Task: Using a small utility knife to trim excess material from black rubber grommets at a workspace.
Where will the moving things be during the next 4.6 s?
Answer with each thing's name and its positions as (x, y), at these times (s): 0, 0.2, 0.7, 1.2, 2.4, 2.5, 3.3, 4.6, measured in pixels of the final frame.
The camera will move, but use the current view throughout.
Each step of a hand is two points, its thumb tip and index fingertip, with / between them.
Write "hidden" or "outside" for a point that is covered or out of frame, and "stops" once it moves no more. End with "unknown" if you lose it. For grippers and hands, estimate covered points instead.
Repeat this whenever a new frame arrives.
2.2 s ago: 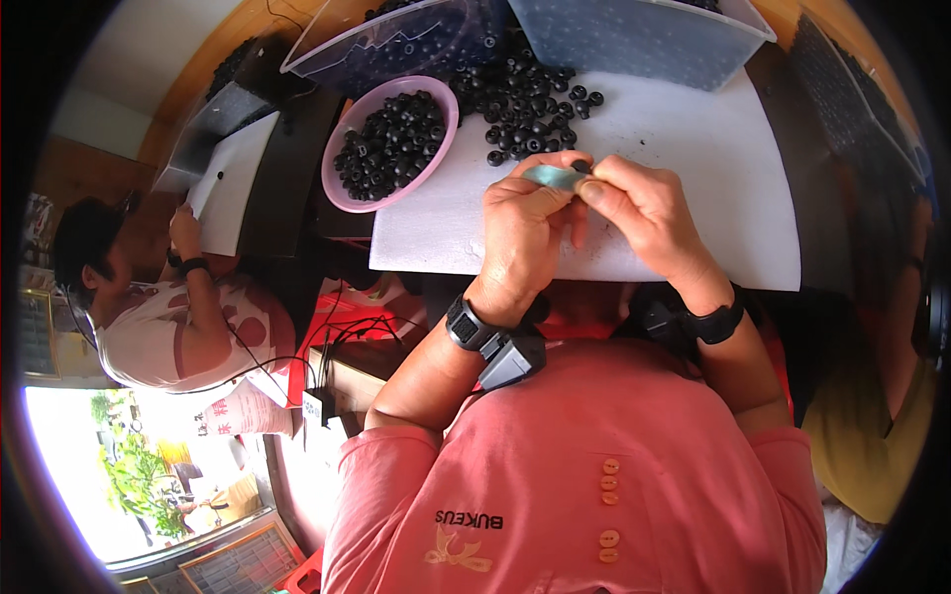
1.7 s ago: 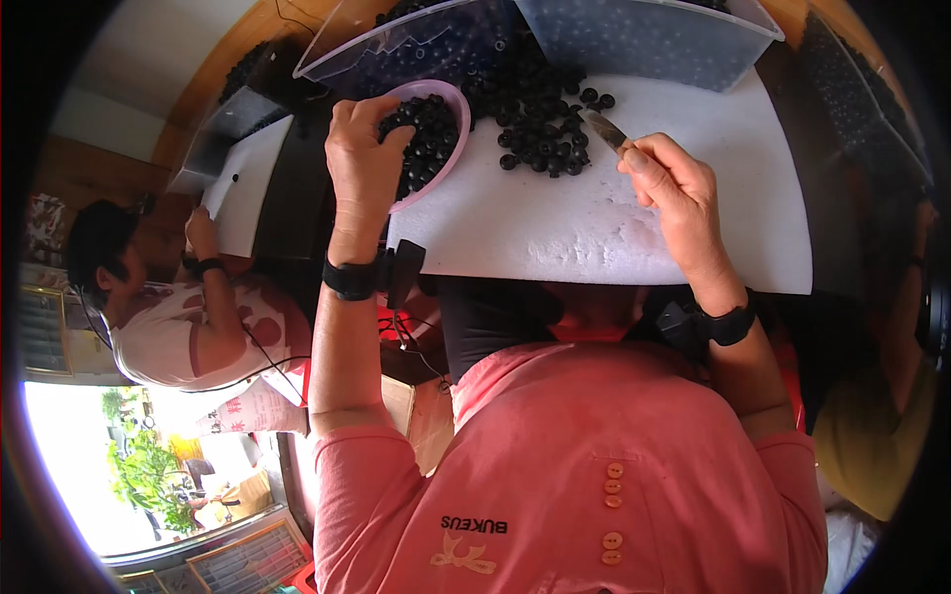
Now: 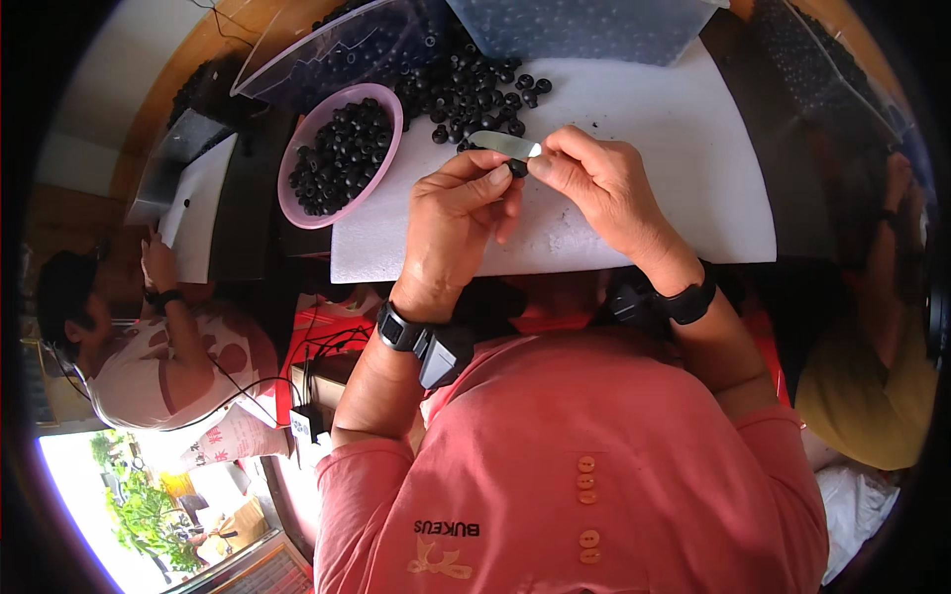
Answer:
small utility knife: (523, 148) (525, 151) (535, 142) (543, 146) (520, 148) (519, 149) (517, 155) (553, 121)
black rubber grommet: (517, 168) (522, 171) (528, 163) (540, 172) (521, 168) (522, 169) (524, 174) (466, 160)
left hand: (499, 166)/(510, 160) (509, 163)/(520, 157) (504, 156)/(527, 161) (518, 165)/(547, 170) (507, 167)/(516, 164) (507, 167)/(515, 165) (511, 171)/(521, 167) (453, 162)/(466, 148)
right hand: (533, 165)/(554, 165) (532, 170)/(554, 169) (542, 178)/(559, 157) (542, 188)/(555, 162) (538, 152)/(548, 164) (538, 153)/(548, 165) (536, 162)/(547, 170) (569, 133)/(570, 156)

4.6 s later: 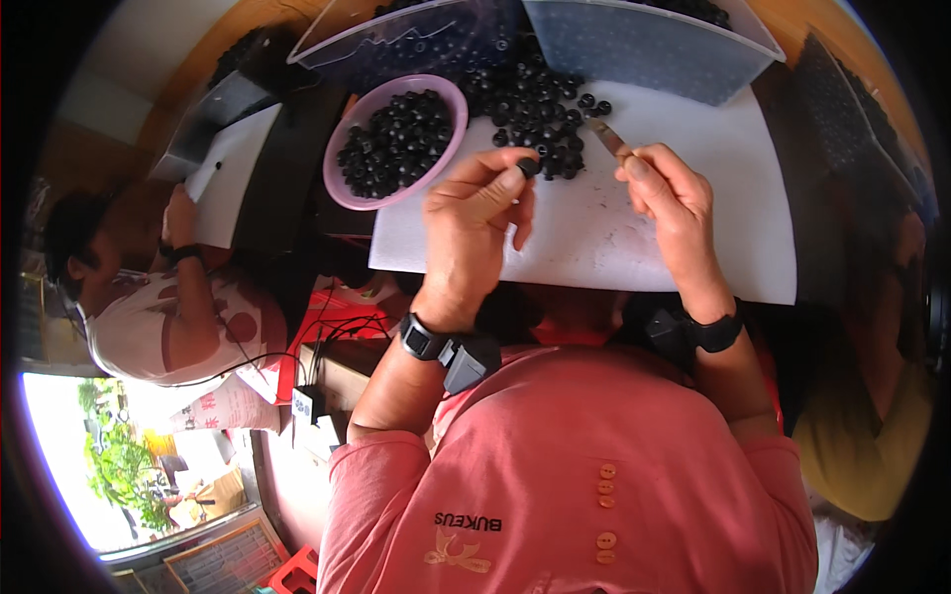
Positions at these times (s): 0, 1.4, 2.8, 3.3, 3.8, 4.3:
small utility knife: (614, 144) (607, 144) (575, 177) (578, 174) (572, 181) (632, 130)
left hand: (514, 167)/(526, 156) (543, 193)/(552, 169) (563, 183)/(574, 185) (565, 185)/(581, 186) (565, 183)/(580, 179) (495, 148)/(507, 136)
right hand: (628, 158)/(624, 180) (620, 159)/(617, 173) (591, 181)/(602, 192) (594, 180)/(603, 190) (589, 188)/(601, 196) (644, 146)/(633, 171)

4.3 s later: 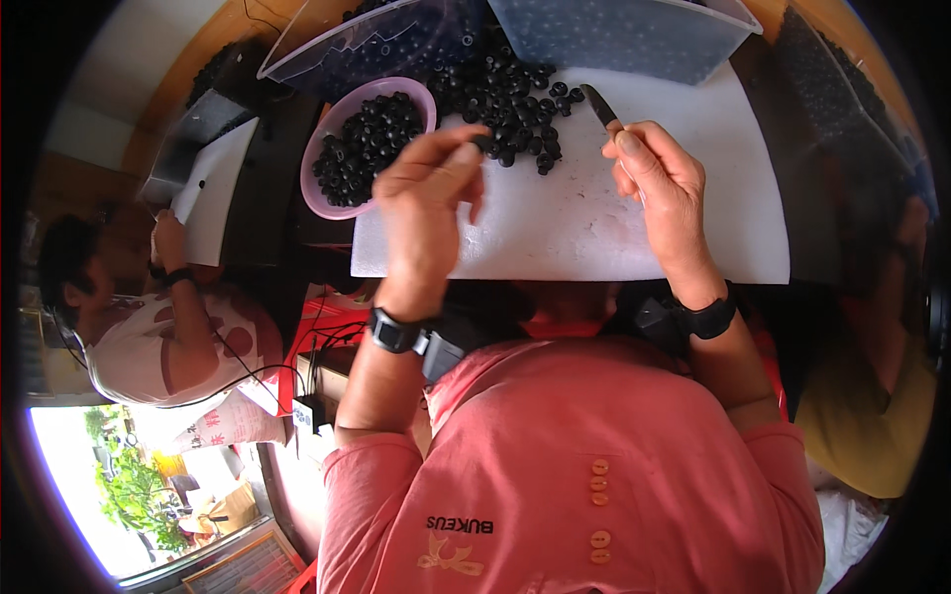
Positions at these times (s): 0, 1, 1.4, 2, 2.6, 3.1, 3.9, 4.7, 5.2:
small utility knife: (606, 116) (586, 128) (560, 148) (556, 154) (571, 142) (559, 152) (564, 146) (644, 108) (637, 107)
left hand: (466, 146)/(478, 132) (546, 165)/(552, 157) (546, 168)/(559, 162) (544, 167)/(559, 169) (531, 155)/(552, 153) (544, 164)/(554, 163) (537, 158)/(555, 157) (432, 122)/(432, 102) (562, 148)/(555, 133)
right hand: (619, 132)/(611, 157) (602, 139)/(597, 158) (578, 154)/(585, 170) (573, 159)/(583, 175) (588, 151)/(588, 164) (576, 157)/(583, 173) (581, 155)/(586, 170) (651, 120)/(631, 147) (646, 119)/(628, 149)

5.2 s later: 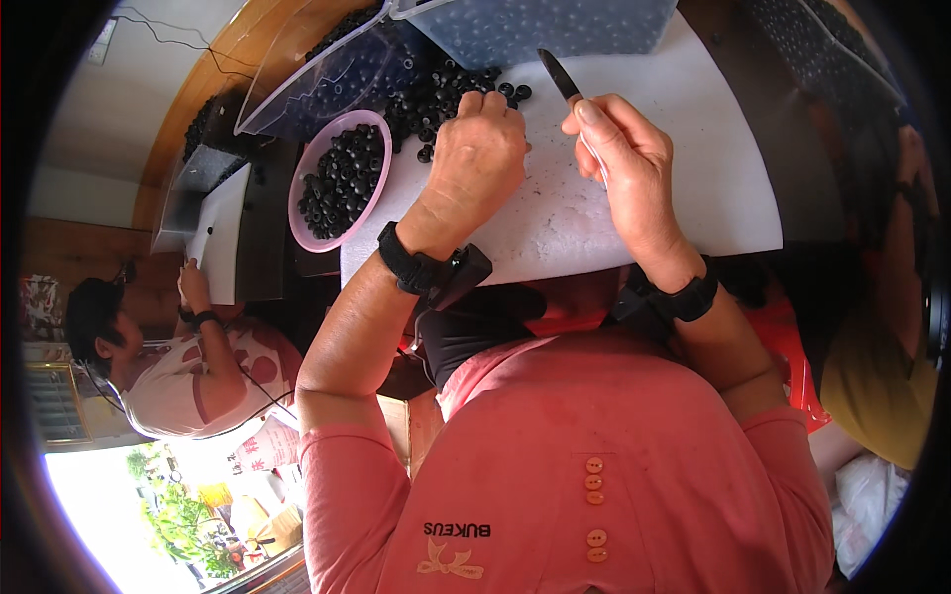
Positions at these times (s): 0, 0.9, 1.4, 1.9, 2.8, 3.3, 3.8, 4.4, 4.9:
small utility knife: (571, 92) (542, 107) (503, 147) (501, 156) (502, 167) (540, 114) (506, 156) stops
black rubber grommet: hidden (512, 194) (505, 175) (511, 177) (511, 184) (492, 168) (506, 176) (513, 182) (515, 183)
left hand: (522, 147)/(511, 134) (514, 203)/(507, 184) (496, 176)/(506, 169) (498, 176)/(509, 171) (498, 179)/(509, 183) (477, 164)/(502, 156) (491, 174)/(501, 169) (498, 176)/(513, 173) (499, 177)/(512, 181)
right hand: (580, 102)/(573, 137) (555, 117)/(554, 145) (522, 154)/(538, 163) (519, 161)/(534, 167) (517, 172)/(533, 175) (550, 133)/(552, 152) (524, 162)/(536, 168) stops

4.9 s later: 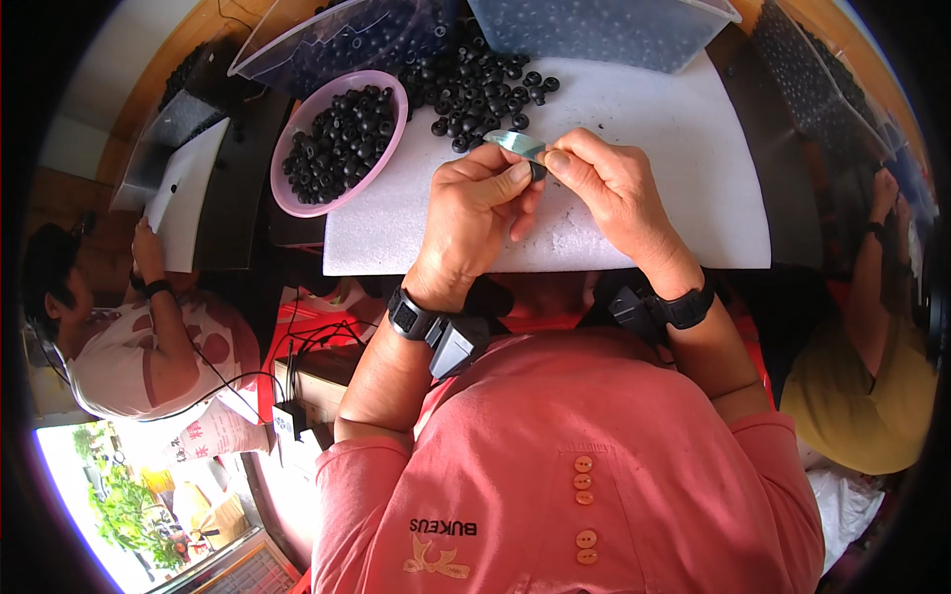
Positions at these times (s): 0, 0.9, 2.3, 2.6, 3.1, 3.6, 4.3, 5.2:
small utility knife: (532, 148) (572, 114) (565, 136) (573, 123) (576, 108) (573, 110) (534, 134) (531, 139)
black rubber grommet: (536, 171) (531, 153) (551, 160) (517, 158) hidden hidden hidden hidden
black rubber grommet: hidden hidden hidden hidden hidden (498, 163) (531, 155) (533, 160)
left hand: (521, 162)/(533, 168) (518, 148)/(538, 146) (543, 162)/(546, 143) (507, 159)/(512, 139) (411, 142)/(413, 121) (492, 172)/(498, 153) (525, 163)/(526, 149) (521, 156)/(531, 157)
right hand: (551, 154)/(559, 165) (582, 131)/(577, 147) (559, 178)/(579, 153) (562, 170)/(579, 148) (566, 160)/(585, 148) (560, 158)/(585, 151) (551, 147)/(559, 151) (551, 152)/(557, 156)

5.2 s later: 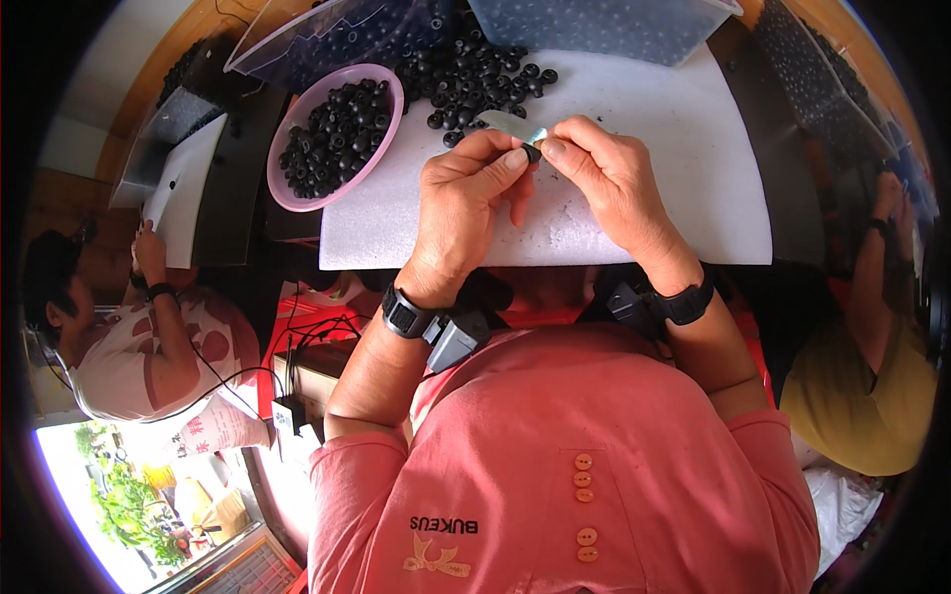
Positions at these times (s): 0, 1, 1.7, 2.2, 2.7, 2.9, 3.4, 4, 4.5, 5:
small utility knife: (529, 132) (530, 136) (533, 133) (529, 136) (530, 137) (528, 140) (519, 177) (542, 126) (561, 117) (568, 97)
right hand: (549, 145)/(555, 149) (548, 147)/(557, 152) (552, 145)/(559, 152) (550, 148)/(558, 154) (550, 149)/(557, 154) (548, 151)/(556, 157) (541, 175)/(550, 176) (549, 149)/(571, 162) (558, 143)/(577, 155) (570, 129)/(586, 143)

